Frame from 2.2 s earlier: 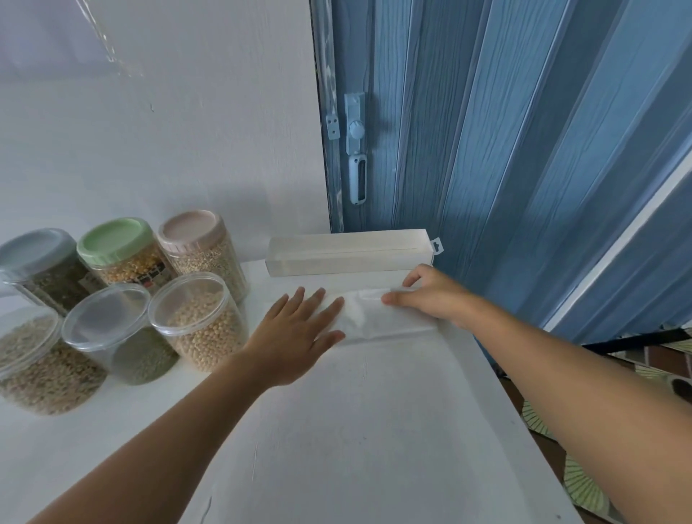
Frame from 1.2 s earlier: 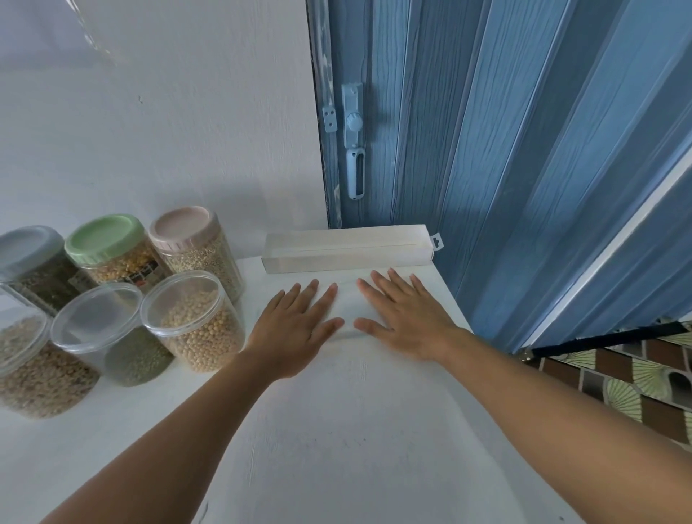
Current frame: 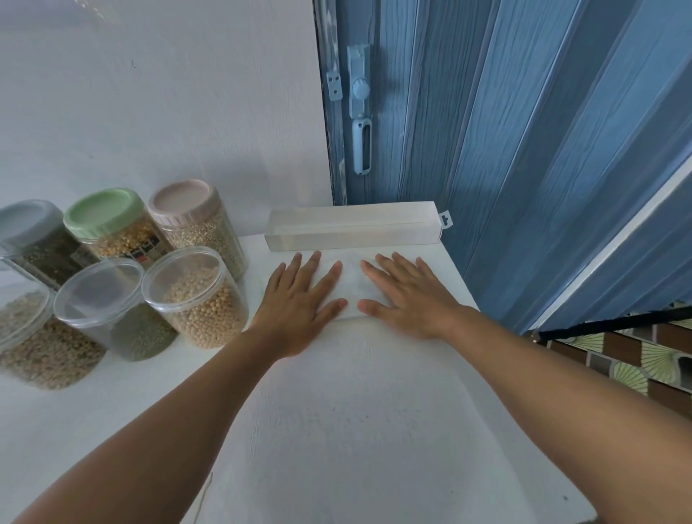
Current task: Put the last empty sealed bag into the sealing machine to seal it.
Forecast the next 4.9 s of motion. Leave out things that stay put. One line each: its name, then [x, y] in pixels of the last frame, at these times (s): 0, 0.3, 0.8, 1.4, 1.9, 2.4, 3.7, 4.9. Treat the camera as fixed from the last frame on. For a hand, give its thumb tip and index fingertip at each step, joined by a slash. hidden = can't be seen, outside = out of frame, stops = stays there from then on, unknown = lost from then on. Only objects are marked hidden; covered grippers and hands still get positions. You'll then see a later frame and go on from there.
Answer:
clear plastic zip bag with blue strip: [350, 290] [345, 289] [347, 281] [339, 182] [355, 220] [354, 233] [347, 216] [350, 224]
long white box-shaped sealer: [354, 227] [354, 227] [354, 227] [354, 227] [354, 227] [355, 246] [351, 234] [351, 244]
left hand: [341, 299]/[337, 260] [330, 323]/[332, 303] [329, 309]/[326, 293] [291, 201]/[313, 187] [318, 230]/[330, 224] [322, 229]/[312, 231] [295, 223]/[297, 215] [326, 235]/[329, 223]
right hand: [363, 300]/[365, 260] [361, 299]/[365, 260] [392, 293]/[368, 270] [391, 198]/[384, 183] [395, 226]/[385, 226] [392, 231]/[400, 231] [398, 207]/[393, 208] [392, 229]/[398, 232]

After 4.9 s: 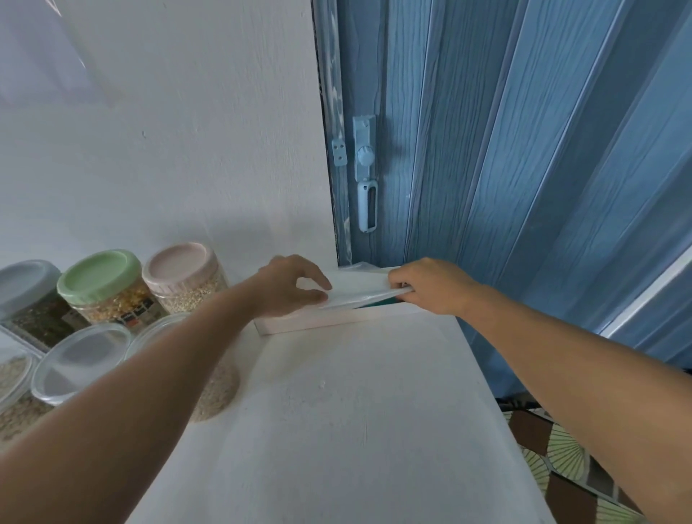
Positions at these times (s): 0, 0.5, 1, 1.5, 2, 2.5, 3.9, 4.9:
left hand: [326, 299]/[330, 285] [323, 300]/[325, 294] [322, 291]/[323, 285] [302, 284]/[305, 287] [308, 295]/[315, 288] [303, 301]/[317, 295] [327, 308]/[333, 278] [328, 296]/[337, 275]
right hand: [397, 293]/[403, 297] [395, 298]/[394, 288] [398, 290]/[388, 289] [395, 286]/[398, 297] [400, 295]/[421, 299] [402, 305]/[400, 308] [402, 294]/[377, 286] [384, 293]/[367, 275]

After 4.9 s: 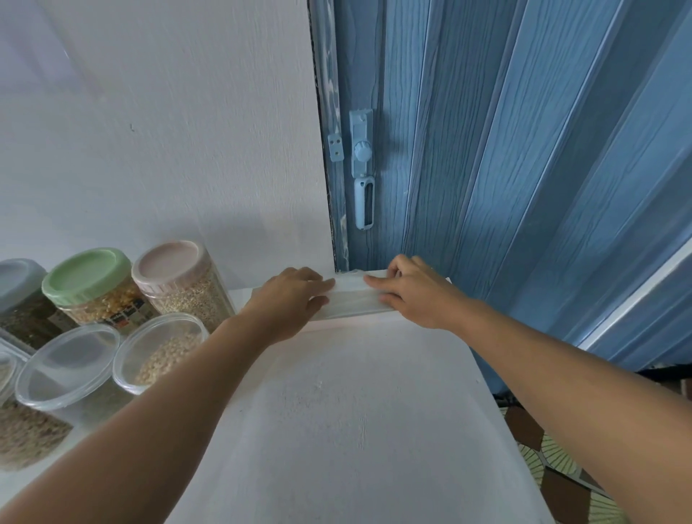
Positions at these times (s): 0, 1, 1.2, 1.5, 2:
left hand: [325, 295]/[334, 273] [322, 309]/[330, 294] [322, 311]/[323, 292] [324, 313]/[324, 294] [318, 313]/[318, 292]
right hand: [381, 291]/[364, 274] [388, 298]/[392, 301] [392, 296]/[385, 289] stops

